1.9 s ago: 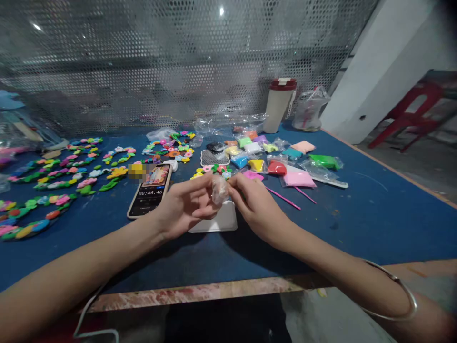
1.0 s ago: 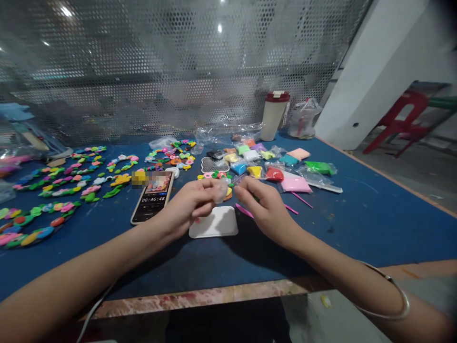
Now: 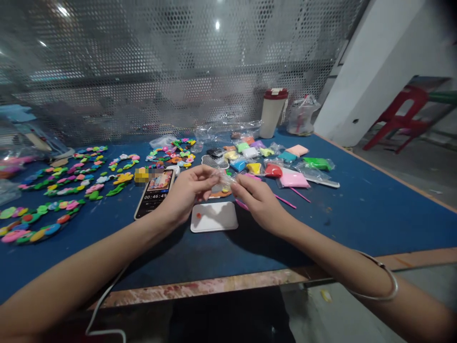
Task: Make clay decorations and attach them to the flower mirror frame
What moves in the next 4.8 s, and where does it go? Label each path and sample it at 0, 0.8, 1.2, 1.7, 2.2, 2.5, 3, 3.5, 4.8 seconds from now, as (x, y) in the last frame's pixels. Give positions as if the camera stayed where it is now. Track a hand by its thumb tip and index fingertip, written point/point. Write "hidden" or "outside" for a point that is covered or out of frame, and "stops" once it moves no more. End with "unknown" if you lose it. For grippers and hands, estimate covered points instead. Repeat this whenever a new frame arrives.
small clear plastic clay bag: (222, 183) (226, 190) (256, 159) (263, 167) stops
green clay lump: hidden hidden hidden hidden hidden (213, 192) (208, 174) (213, 193) hidden
left hand: (224, 178)/(220, 179) (226, 186)/(221, 193) (200, 155)/(198, 160) (198, 185)/(195, 196) (224, 183)/(221, 194) (220, 198)/(220, 203) (211, 173)/(216, 182) (212, 193)/(219, 198) (220, 212)/(225, 211)
right hand: (231, 185)/(243, 198) (226, 195)/(246, 207) (257, 157)/(272, 173) (271, 161)/(275, 158) (219, 186)/(217, 185) (223, 194)/(215, 200) (229, 178)/(230, 189) (223, 187)/(231, 200) (232, 177)/(231, 187)

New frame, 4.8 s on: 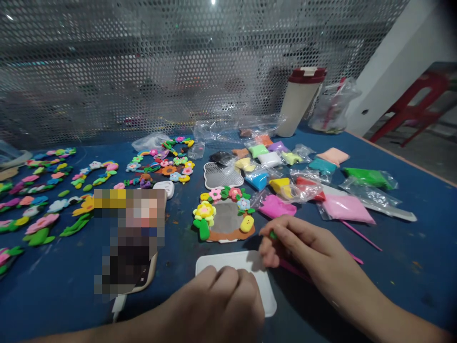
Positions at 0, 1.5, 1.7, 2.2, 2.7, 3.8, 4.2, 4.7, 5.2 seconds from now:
green clay leaf piece: (273, 235) (263, 249) (263, 254) (265, 256) (267, 262) (261, 266) (258, 268) (254, 266) (257, 270)
left hand: (249, 300)/(257, 289) (255, 300)/(253, 277) (256, 306)/(253, 276) (242, 294)/(250, 272) (230, 292)/(250, 269) (264, 265)/(269, 258) (259, 267)/(263, 260) (247, 264)/(259, 261) (257, 269)/(257, 257)
right hand: (269, 227)/(265, 243) (256, 254)/(256, 259) (258, 262)/(255, 260) (259, 258)/(262, 264) (263, 263)/(265, 273) (254, 274)/(250, 248) (255, 269)/(249, 270) (255, 271)/(243, 271) (256, 275)/(257, 275)

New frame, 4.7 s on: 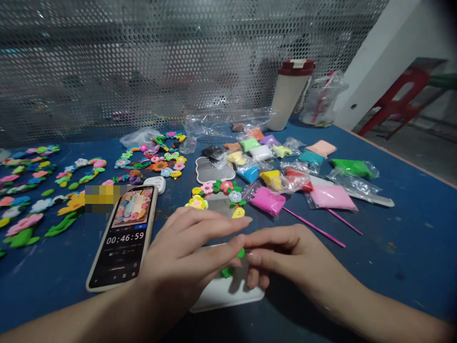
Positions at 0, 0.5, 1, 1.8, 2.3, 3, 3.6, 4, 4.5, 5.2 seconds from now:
green clay leaf piece: (241, 253) (244, 256) (238, 252) (241, 252) (241, 247) (238, 257) (246, 268) (258, 230) (247, 250) (231, 264)
green clay lump: (226, 272) (229, 274) (230, 271) (230, 271) (229, 271) hidden hidden (233, 263) (213, 236) hidden
left hand: (234, 251)/(246, 248) (243, 256)/(244, 244) (244, 250)/(245, 236) (245, 254)/(237, 245) (240, 251)/(245, 240) (241, 251)/(247, 250) (237, 252)/(253, 258) (238, 259)/(233, 232) (221, 237)/(219, 238) (230, 276)/(220, 262)
right hand: (242, 258)/(232, 259) (243, 261)/(244, 261) (252, 261)/(238, 261) (245, 254)/(244, 250) (248, 235)/(248, 258) (248, 239)/(252, 274) (243, 279)/(238, 270) (253, 229)/(254, 238) (242, 252)/(246, 257) (274, 240)/(274, 241)

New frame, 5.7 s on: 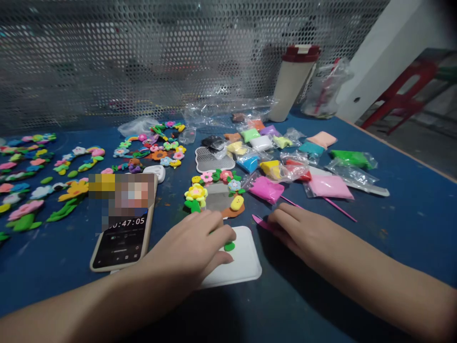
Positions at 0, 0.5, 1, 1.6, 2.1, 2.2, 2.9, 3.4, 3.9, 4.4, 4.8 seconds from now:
pink plastic sculpting knife: (264, 225) (260, 208) (261, 212) (257, 208) (255, 212) (254, 217) (234, 240) (237, 241) (237, 243) (232, 245) (232, 244)
left hand: (225, 253)/(227, 248) (218, 236)/(217, 241) (217, 231)/(215, 241) (217, 229)/(214, 239) (215, 230)/(211, 240) (215, 231)/(211, 241) (219, 257)/(208, 247) (220, 256)/(208, 250) (222, 261)/(204, 260) (227, 252)/(204, 253) (229, 252)/(209, 261)
right hand: (281, 227)/(272, 234) (283, 225)/(267, 226) (274, 210)/(255, 203) (265, 213)/(266, 215) (266, 216)/(265, 220) (263, 218)/(263, 222) (244, 240)/(241, 248) (246, 237)/(243, 245) (246, 240)/(243, 249) (250, 237)/(246, 252) (243, 241)/(243, 250)

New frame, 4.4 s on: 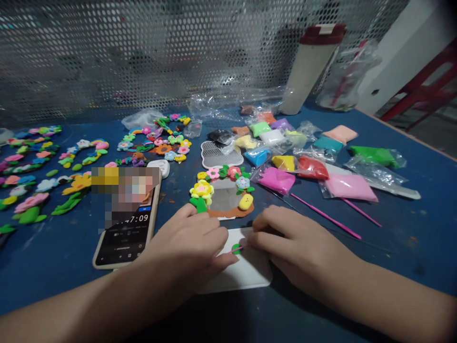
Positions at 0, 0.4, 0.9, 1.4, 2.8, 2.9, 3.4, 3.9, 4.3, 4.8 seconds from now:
pink plastic sculpting knife: (241, 248) (241, 247) (242, 250) (247, 232) (272, 237) (272, 238) (271, 242) (270, 238) (273, 232) (273, 237)
left hand: (234, 255)/(210, 255) (238, 256)/(216, 265) (240, 250)/(233, 247) (235, 255)/(234, 236) (229, 246)/(212, 245) (231, 244)/(212, 245) (234, 240)/(212, 244) (232, 242)/(222, 234) (234, 240)/(238, 237) (234, 242)/(233, 236)
right hand: (261, 240)/(256, 256) (254, 245)/(253, 254) (255, 247)/(255, 259) (268, 233)/(261, 242) (254, 236)/(254, 253) (256, 240)/(258, 257) (255, 241)/(255, 261) (255, 237)/(263, 262) (257, 229)/(266, 260) (261, 231)/(264, 260)

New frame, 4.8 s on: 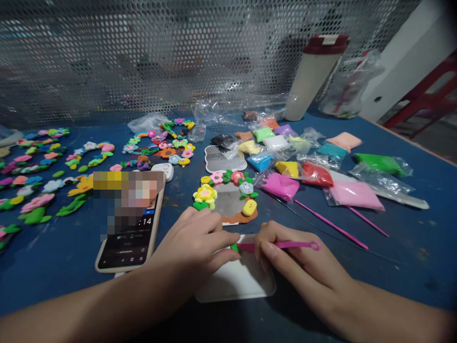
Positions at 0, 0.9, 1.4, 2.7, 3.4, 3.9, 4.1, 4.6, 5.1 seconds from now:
pink plastic sculpting knife: (278, 245) (282, 239) (281, 241) (281, 268) (288, 263) (282, 266) (282, 266) (284, 266) (298, 269)
right hand: (267, 238)/(269, 269) (264, 234)/(269, 263) (262, 237)/(273, 268) (270, 260)/(255, 272) (276, 258)/(255, 263) (269, 261)/(251, 266) (271, 261)/(253, 266) (273, 261)/(266, 277) (282, 263)/(270, 274)

